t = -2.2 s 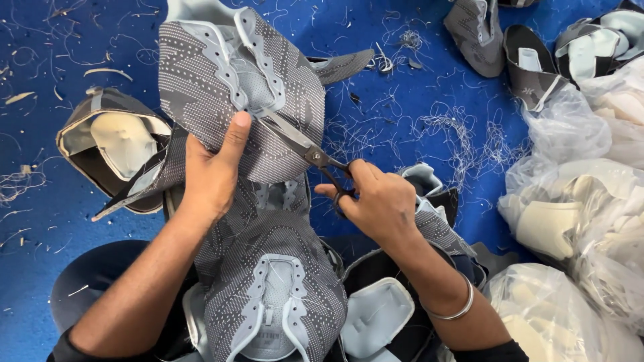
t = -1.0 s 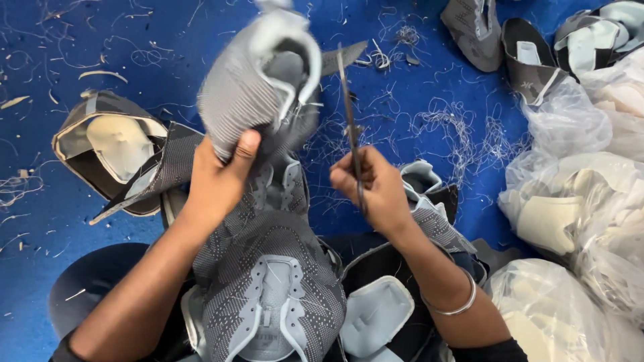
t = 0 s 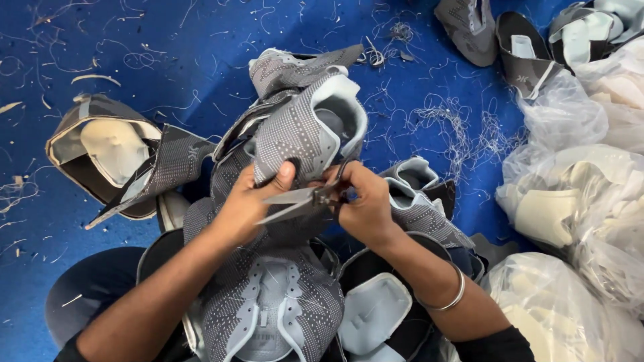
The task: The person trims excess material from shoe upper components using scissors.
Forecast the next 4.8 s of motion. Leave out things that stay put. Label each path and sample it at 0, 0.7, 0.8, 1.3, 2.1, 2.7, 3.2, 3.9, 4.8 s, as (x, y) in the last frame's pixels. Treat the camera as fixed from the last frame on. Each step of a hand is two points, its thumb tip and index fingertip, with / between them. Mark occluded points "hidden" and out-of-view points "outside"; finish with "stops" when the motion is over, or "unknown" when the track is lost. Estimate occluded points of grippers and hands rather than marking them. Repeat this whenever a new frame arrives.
metal scissors with dark handles: (320, 196) (349, 156) (329, 179) (395, 119) (412, 110) (405, 128) (366, 107) (372, 107) (319, 143)
grey knit shoe upper: (305, 146) (292, 151) (299, 153) (274, 126) (282, 129) (292, 149) (283, 139) (300, 167) (247, 134)
left hand: (290, 169)/(300, 164) (267, 148)/(278, 139) (275, 160)/(286, 152) (231, 118)/(247, 108) (246, 129)/(262, 121) (257, 136)/(269, 126) (250, 132)/(262, 125) (255, 143)/(270, 131) (199, 103)/(218, 97)
right hand: (323, 191)/(336, 181) (344, 171)/(361, 153) (335, 181)/(345, 168) (366, 149)/(385, 148) (368, 150)/(387, 145) (366, 159)/(378, 157) (355, 151)/(364, 142) (350, 145)/(352, 150) (330, 184)/(355, 165)

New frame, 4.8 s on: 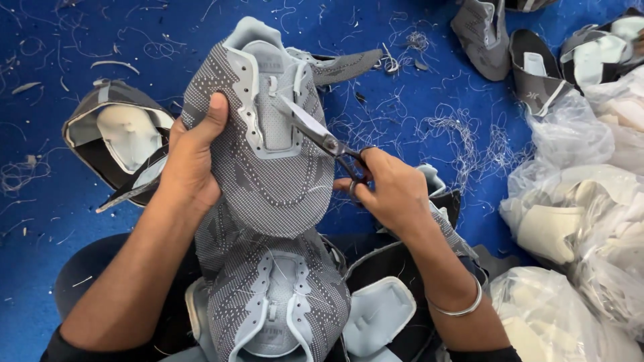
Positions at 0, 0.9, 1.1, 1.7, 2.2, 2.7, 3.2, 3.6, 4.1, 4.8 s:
metal scissors with dark handles: (330, 144) (329, 141) (330, 140) (331, 141) (335, 141) (337, 138) (335, 138) (394, 121) (434, 118) (410, 119)
grey knit shoe upper: (262, 131) (266, 136) (266, 136) (266, 136) (264, 127) (267, 130) (268, 133) (274, 112) (349, 139) (329, 144)
left hand: (218, 98)/(235, 93) (227, 102)/(241, 97) (228, 103)/(241, 99) (227, 102)/(242, 98) (222, 97)/(236, 94) (230, 103)/(239, 96) (229, 103)/(242, 100) (277, 145)/(275, 117) (313, 169)/(314, 146) (318, 185)/(341, 154)
right hand: (339, 185)/(365, 168) (348, 178)/(362, 167) (347, 179)/(366, 171) (345, 171)/(368, 167) (333, 188)/(369, 176) (340, 170)/(365, 170) (340, 170)/(367, 173) (357, 178)/(364, 160) (367, 188)/(383, 180) (371, 185)/(371, 186)

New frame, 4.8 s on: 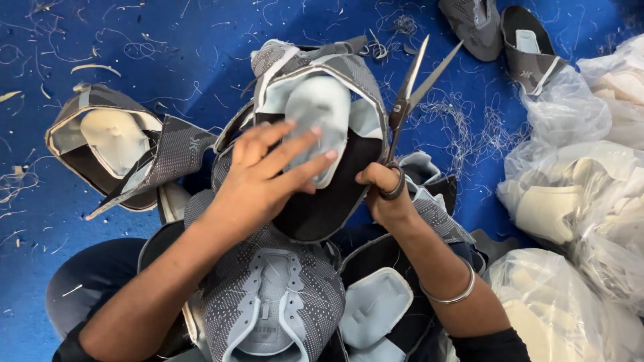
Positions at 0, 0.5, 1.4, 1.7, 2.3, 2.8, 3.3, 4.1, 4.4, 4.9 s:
metal scissors with dark handles: (399, 111) (414, 108) (413, 114) (415, 117) (411, 125) (403, 117) (311, 150) (311, 150) stops
grey knit shoe upper: (317, 141) (326, 143) (332, 141) (335, 137) (330, 137) (313, 130) (231, 80) (235, 82) (241, 85) (240, 85)
left hand: (306, 184)/(326, 151) (294, 160)/(293, 151) (290, 165)/(296, 158) (290, 158)/(299, 149) (299, 166)/(296, 158) (285, 155)/(287, 150) (235, 116)/(229, 110) (238, 119)/(232, 112) stops
right hand: (363, 179)/(363, 180) (366, 179)/(370, 180) (366, 173)/(362, 168) (368, 167)/(361, 143) (357, 176)/(356, 139) (356, 159)/(352, 127) (320, 177)/(345, 175) (316, 181)/(351, 179) stops

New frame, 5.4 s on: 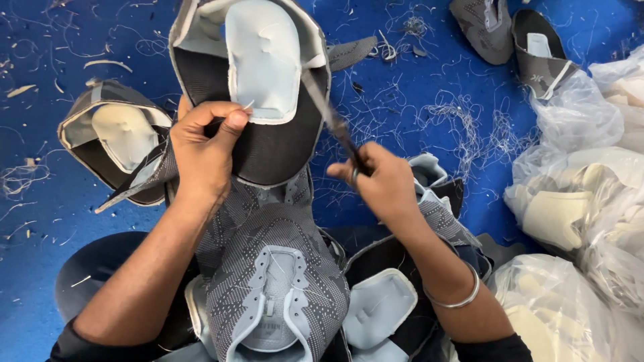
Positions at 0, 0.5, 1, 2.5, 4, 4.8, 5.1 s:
metal scissors with dark handles: (338, 129) (445, 107) (417, 110) (321, 146) (337, 135) (355, 119) (366, 118)
grey knit shoe upper: (254, 82) (328, 120) (312, 140) (276, 159) (278, 163) (274, 154) (284, 173)
left hand: (249, 116)/(243, 111) (289, 135)/(264, 113) (285, 138)/(261, 124) (251, 116)/(247, 114) (268, 134)/(272, 126) (240, 112)/(238, 109) (284, 147)/(297, 133)
right hand: (330, 171)/(363, 173) (374, 148)/(379, 124) (354, 160)/(370, 150) (351, 159)/(364, 156) (342, 165)/(374, 157) (350, 155)/(379, 157) (333, 177)/(370, 118)

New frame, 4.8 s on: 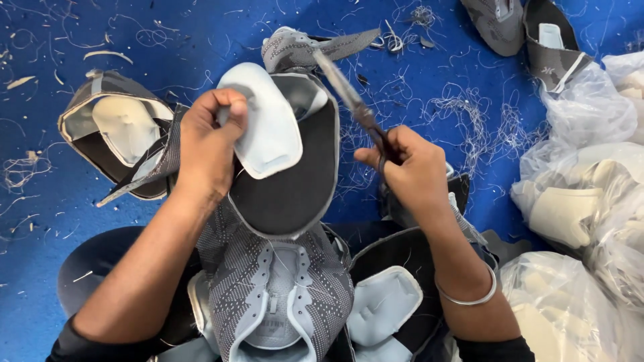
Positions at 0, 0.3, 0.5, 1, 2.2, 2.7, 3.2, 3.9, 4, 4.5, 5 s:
metal scissors with dark handles: (363, 116) (375, 115) (422, 117) (445, 97) (412, 68) (426, 42) (422, 142) (330, 150) (328, 151) (320, 162) (310, 175)
grey knit shoe upper: (280, 151) (289, 171) (293, 197) (334, 139) outside stops
grey knit shoe upper: (310, 48) (310, 48) (310, 48) (310, 48) (310, 48) (317, 39) (343, 133) (255, 63) (254, 63) (184, 41) (182, 80)
grey knit shoe upper: (269, 106) (269, 106) (269, 106) (269, 106) (293, 118) (281, 122) (286, 126) (291, 131) (288, 133) (286, 199) (286, 199)
left hand: (245, 106)/(243, 103) (290, 144)/(303, 129) (308, 158)/(329, 156) (280, 123)/(297, 116) (254, 133)/(257, 111) (290, 166)/(278, 152) (301, 166)/(254, 84) (223, 111)/(222, 91) (226, 110)/(218, 85) (196, 99)/(226, 87) (210, 105)/(225, 93)
right hand: (357, 153)/(387, 156) (339, 175)/(379, 115) (358, 189)/(384, 145) (394, 142)/(415, 134) (386, 67)/(376, 85) (375, 50)/(376, 50) (343, 201)/(339, 170) (324, 200)/(347, 199) (326, 208)/(363, 198) (333, 208)/(359, 202) (314, 225)/(352, 199)

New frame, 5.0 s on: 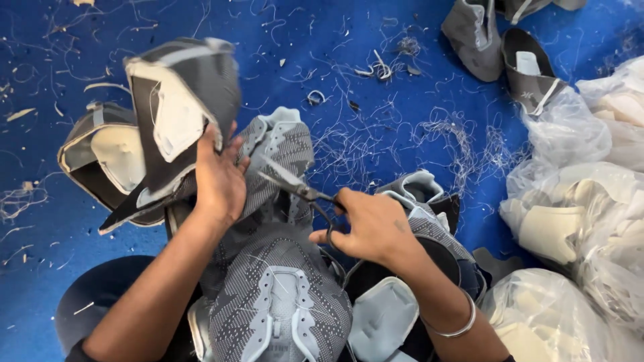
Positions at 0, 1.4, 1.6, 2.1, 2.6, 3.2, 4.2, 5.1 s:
metal scissors with dark handles: (305, 192) (375, 183) (403, 113) (420, 102) (399, 102) (384, 101) (368, 131) (365, 146)
grey knit shoe upper: (181, 111) (274, 104) (291, 118) (294, 136) (296, 125) (296, 134) (250, 139) (196, 81)
left hand: (207, 131)/(222, 119) (304, 186)/(293, 159) (319, 208)/(315, 176) (277, 180)/(281, 144) (169, 122)/(233, 127) (251, 164)/(253, 141) (211, 129)/(212, 111) (172, 119)/(165, 86)
right hand: (311, 240)/(346, 212) (367, 171)/(345, 165) (382, 178)/(364, 148) (379, 194)/(371, 150) (371, 161)/(379, 144) (366, 162)/(380, 149) (373, 184)/(397, 168) (364, 198)/(385, 160)

